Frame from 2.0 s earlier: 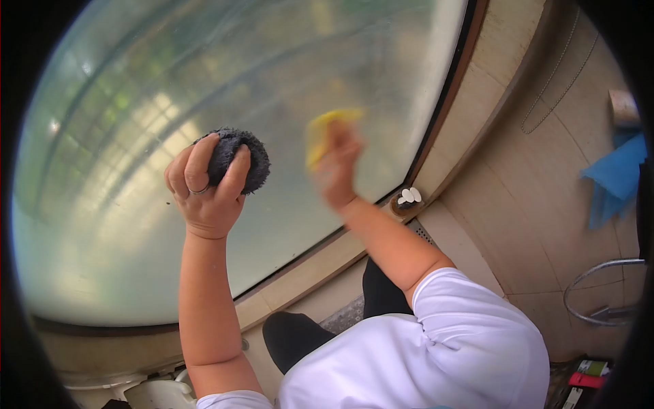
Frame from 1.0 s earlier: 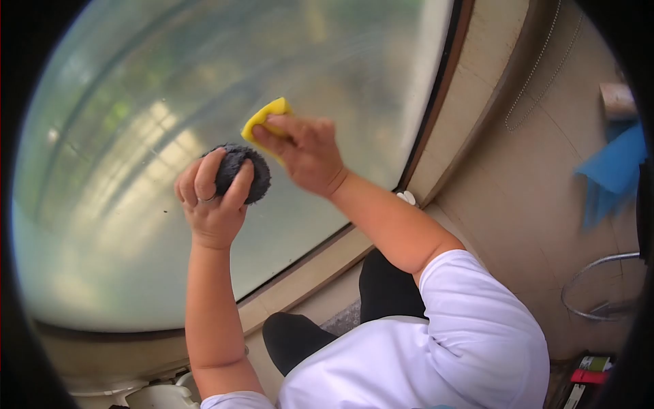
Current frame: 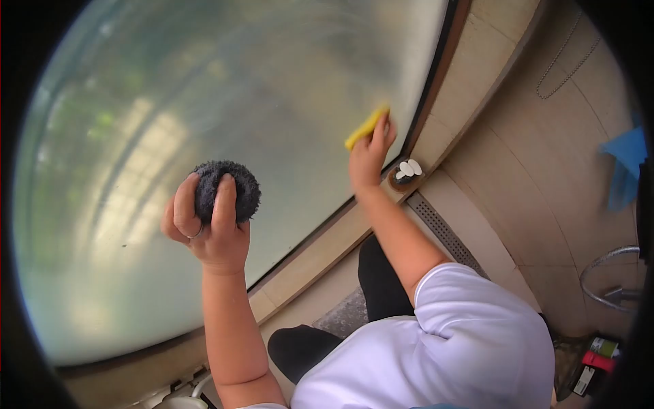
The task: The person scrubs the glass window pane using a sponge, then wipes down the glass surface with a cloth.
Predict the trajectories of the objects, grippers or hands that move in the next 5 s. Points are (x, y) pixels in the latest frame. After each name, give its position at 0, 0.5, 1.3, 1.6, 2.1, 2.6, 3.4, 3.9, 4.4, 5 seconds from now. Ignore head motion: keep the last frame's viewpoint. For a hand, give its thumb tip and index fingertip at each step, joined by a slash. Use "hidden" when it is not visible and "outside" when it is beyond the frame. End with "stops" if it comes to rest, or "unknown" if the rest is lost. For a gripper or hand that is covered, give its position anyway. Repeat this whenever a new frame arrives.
yellow sponge: (367, 127) (387, 117) (422, 95) (406, 138) (395, 154) (404, 140) (358, 197) (378, 187) (388, 157) (393, 150)
dark gray cloth: (225, 193) (227, 190) (265, 171) (261, 177) (269, 172) (274, 166) (271, 170) (266, 184) (262, 179) (271, 174)
left hand: (222, 185)/(234, 177) (231, 178)/(229, 172) (269, 159)/(268, 150) (264, 167)/(265, 155) (272, 162)/(276, 150) (273, 160)/(287, 145) (271, 164)/(286, 149) (270, 179)/(277, 166) (266, 177)/(272, 164) (273, 170)/(282, 156)
right hand: (368, 131)/(381, 107) (390, 123)/(401, 105) (409, 115)/(423, 89) (396, 145)/(409, 129) (382, 156)/(388, 146) (399, 145)/(396, 139) (364, 189)/(366, 181) (382, 184)/(386, 173) (386, 162)/(388, 157) (391, 153)/(393, 148)

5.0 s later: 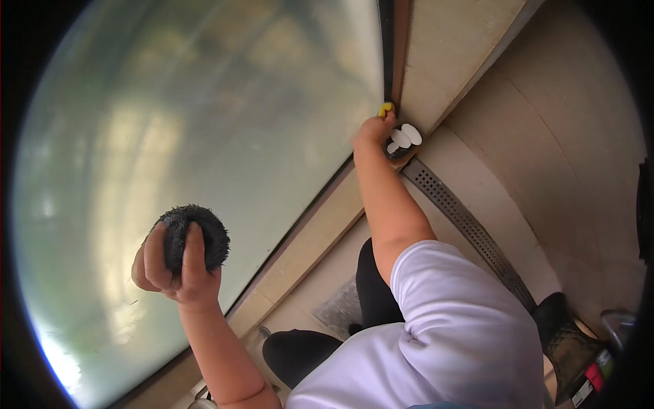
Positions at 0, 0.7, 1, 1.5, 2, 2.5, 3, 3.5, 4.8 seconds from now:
yellow sponge: (385, 110) (361, 141) (364, 130) (344, 150) (340, 160) (349, 150) (349, 159) (310, 208) (312, 207)
dark gray cloth: (192, 239) (206, 222) (211, 216) (203, 245) (206, 247) (207, 267) (195, 274) (197, 273) (207, 273)
left hand: (199, 224)/(194, 220) (209, 212)/(217, 207) (213, 214)/(223, 205) (202, 249)/(209, 233) (206, 253)/(212, 238) (209, 275)/(211, 261) (197, 269)/(195, 264) (201, 274)/(199, 267) (209, 277)/(206, 264)
right hand: (382, 116)/(386, 107) (355, 149)/(355, 141) (361, 129)/(356, 123) (349, 146)/(346, 142) (336, 163)/(337, 161) (351, 151)/(354, 143) (351, 155)/(352, 152) (317, 196)/(317, 195) (308, 203)/(311, 198)

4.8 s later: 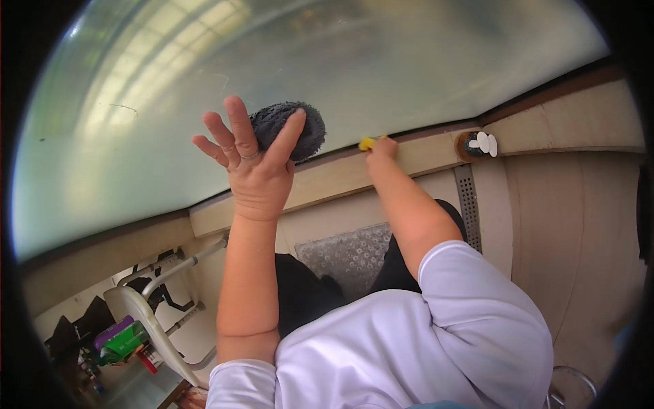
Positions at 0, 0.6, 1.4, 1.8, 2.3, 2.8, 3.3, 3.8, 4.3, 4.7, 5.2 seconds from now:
yellow sponge: (370, 143) (355, 139) (451, 57) hidden hidden (97, 85) (82, 93) (93, 192) (65, 240) (50, 242) (31, 261)
dark gray cloth: (286, 131) (293, 129) (145, 161) (141, 162) (204, 216) (131, 159) (370, 31) hidden hidden hidden hidden
left hand: (278, 139)/(304, 118) (285, 132)/(316, 117) (152, 150)/(118, 145) (156, 157)/(122, 148) (215, 218)/(176, 190) (144, 149)/(77, 109) (152, 127)/(60, 126) (114, 186)/(89, 190) (68, 209)/(59, 233) (48, 232)/(47, 244) unknown
right hand: (370, 137)/(374, 135) (366, 136)/(369, 133) (422, 65)/(441, 56) (525, 25)/(544, 15) unknown

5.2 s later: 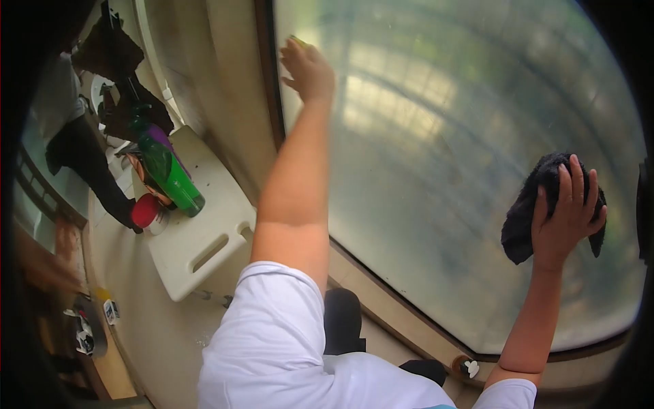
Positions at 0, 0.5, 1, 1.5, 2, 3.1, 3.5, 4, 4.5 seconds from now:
yellow sponge: (297, 44) outside outside outside outside (285, 106) (291, 122) (298, 92) (382, 96)
dark gray cloth: (550, 204) (560, 204) (566, 199) (607, 130) (602, 115) (570, 97) (547, 101) (539, 230) (539, 231)
left hand: (314, 44)/(291, 35) outside outside outside outside (299, 85)/(282, 93) (304, 110)/(289, 109) (344, 106)/(316, 89) (433, 127)/(391, 91)

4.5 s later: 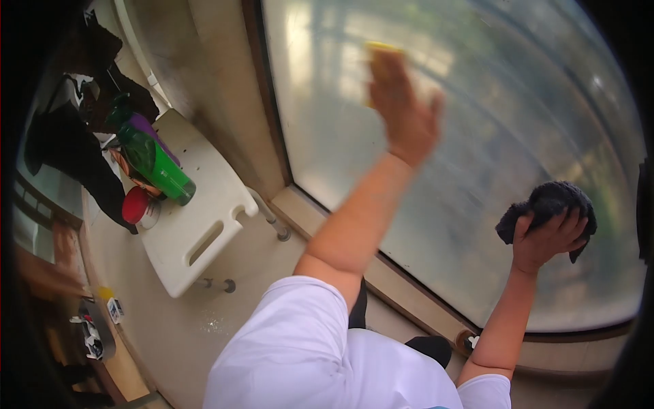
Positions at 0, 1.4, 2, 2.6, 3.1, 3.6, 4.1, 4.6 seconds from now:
yellow sponge: (383, 61) (422, 169) (303, 123) (300, 158) (299, 166) (293, 160) (284, 122) (310, 184)
dark gray cloth: (552, 213) (537, 208) (473, 145) (461, 140) (433, 124) (421, 124) (408, 128) (411, 133)
left hand: (442, 95)/(394, 56) (444, 203)/(431, 172) (330, 122)/(306, 113) (311, 145)/(299, 152) (308, 150)/(298, 155) (294, 152)/(293, 153) (302, 125)/(286, 116) (289, 168)/(301, 169)
right hand: (531, 208)/(568, 201) (518, 204)/(551, 187) (459, 154)/(454, 120) (462, 150)/(452, 121) (434, 128)/(422, 103) (420, 132)/(415, 101) (407, 142)/(411, 102) (413, 147)/(415, 107)

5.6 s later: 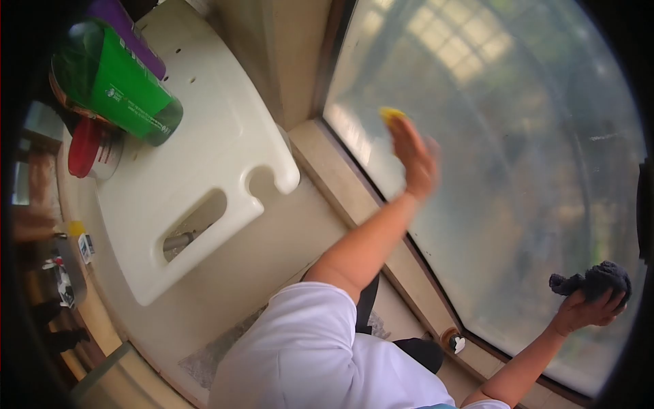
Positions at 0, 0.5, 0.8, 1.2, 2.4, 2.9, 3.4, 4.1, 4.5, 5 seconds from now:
yellow sponge: (392, 118) (386, 177) (375, 160) hidden (460, 132) (478, 78) (523, 67) (603, 282) hidden (541, 270)
dark gray cloth: (597, 282) (596, 283) (594, 279) (580, 258) (577, 251) (580, 316) (582, 317) (581, 320) (580, 321) (607, 316)
left hand: (424, 139)/(391, 117) (393, 163)/(382, 170) (382, 153)/(371, 157) (340, 110)/(344, 115) (484, 187)/(478, 155) (515, 195)/(519, 155) (551, 140)/(540, 91) (593, 282)/(616, 270) unknown
right hand: (588, 289)/(614, 285) (591, 285)/(616, 283) (587, 282)/(616, 277) (568, 263)/(598, 252) (567, 259)/(583, 236) (574, 315)/(591, 314) (574, 321)/(591, 313) (573, 324)/(586, 316) (571, 328)/(583, 315) (603, 322)/(618, 312)

